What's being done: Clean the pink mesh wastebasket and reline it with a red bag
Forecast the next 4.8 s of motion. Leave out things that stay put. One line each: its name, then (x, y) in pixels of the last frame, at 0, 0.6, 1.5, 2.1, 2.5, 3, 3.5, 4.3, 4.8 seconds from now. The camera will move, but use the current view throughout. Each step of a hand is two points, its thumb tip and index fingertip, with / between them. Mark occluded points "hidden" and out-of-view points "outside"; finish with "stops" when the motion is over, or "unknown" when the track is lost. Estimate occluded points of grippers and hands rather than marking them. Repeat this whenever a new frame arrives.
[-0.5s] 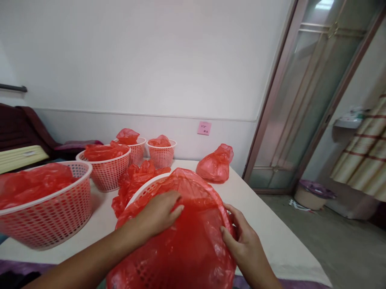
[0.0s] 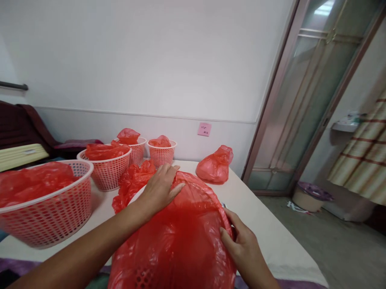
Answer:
pink mesh wastebasket: (174, 239) (170, 238) (177, 235) (179, 236) (178, 235) (179, 234) (179, 234) (179, 231) (182, 228)
red plastic liner bag: (176, 234) (170, 233) (178, 231) (180, 232) (180, 232) (182, 231) (181, 230) (187, 226) (187, 224)
left hand: (183, 182)/(181, 168) (188, 169)/(178, 173) (164, 200)/(161, 192) (168, 188)/(167, 197) (169, 192)/(166, 198) (173, 188)/(166, 193) (160, 177)/(155, 183) (167, 174)/(169, 178) (166, 174)/(170, 174)
right hand: (221, 227)/(216, 209) (220, 227)/(220, 203) (222, 218)/(223, 199) (224, 220)/(224, 200) (222, 220)/(222, 200) (222, 219)/(222, 200) (221, 217)/(222, 200) (222, 197)/(218, 188) (216, 191)/(215, 188)

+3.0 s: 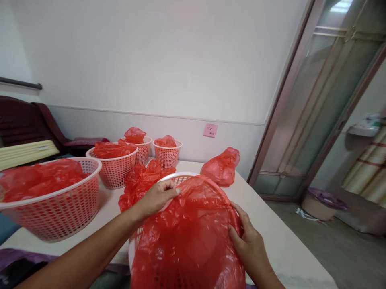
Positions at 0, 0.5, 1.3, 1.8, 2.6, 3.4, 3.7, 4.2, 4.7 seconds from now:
pink mesh wastebasket: (187, 237) (186, 237) (188, 234) (191, 231) (192, 235) (188, 236) (189, 234) (191, 229) (190, 230)
red plastic liner bag: (191, 234) (190, 233) (196, 229) (196, 227) (198, 232) (193, 231) stops
left hand: (183, 189)/(175, 194) (169, 178)/(164, 183) (176, 175)/(178, 179) (175, 174)/(179, 175) (192, 190)/(186, 191) (167, 169)/(163, 177) (171, 183)/(164, 178) (159, 185)/(154, 191) (165, 198)/(161, 201)
right hand: (232, 224)/(231, 203) (230, 222)/(231, 203) (233, 201)/(228, 191) (225, 194)/(224, 191) (228, 199)/(226, 193) (227, 197)/(224, 198) (227, 198)/(225, 200) (227, 198)/(228, 205) (226, 199)/(226, 205)

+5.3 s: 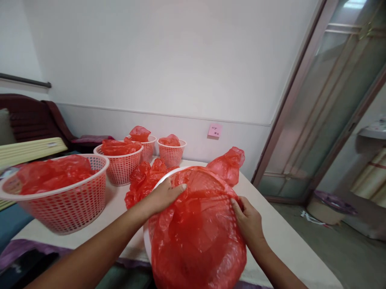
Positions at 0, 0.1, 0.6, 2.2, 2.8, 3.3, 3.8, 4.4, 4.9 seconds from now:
pink mesh wastebasket: (194, 228) (193, 228) (191, 229) (187, 226) (197, 227) (198, 225) (198, 224) (193, 225) (191, 212)
red plastic liner bag: (199, 226) (199, 228) (196, 226) (194, 222) (203, 224) (202, 223) (203, 222) (196, 217) (199, 201)
left hand: (187, 184)/(184, 187) (188, 181)/(183, 187) (174, 170)/(173, 175) (172, 167)/(169, 168) (177, 171)/(175, 168) (169, 173)/(161, 184) unknown
right hand: (231, 199)/(231, 203) (231, 199)/(230, 203) (230, 200)/(229, 203) (228, 199)/(226, 204) (228, 197)/(224, 193) (228, 195)/(226, 194) (227, 195)/(224, 193) (226, 195)/(225, 194) (225, 188)/(226, 191)

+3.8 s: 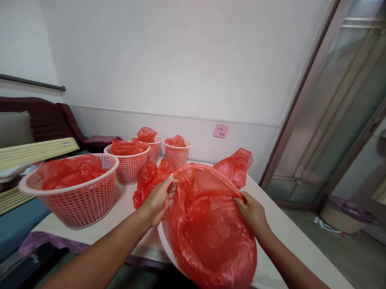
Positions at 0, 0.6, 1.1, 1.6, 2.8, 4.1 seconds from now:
pink mesh wastebasket: (206, 225) (202, 226) (198, 213) (196, 212) (200, 209) (200, 210)
red plastic liner bag: (211, 223) (204, 218) (207, 202) (204, 196) (202, 192) (203, 196)
right hand: (236, 197)/(232, 195) (235, 197)/(233, 196) (234, 190)/(234, 193) (230, 188)/(231, 193) (231, 205)/(235, 218) (233, 224)/(233, 236)

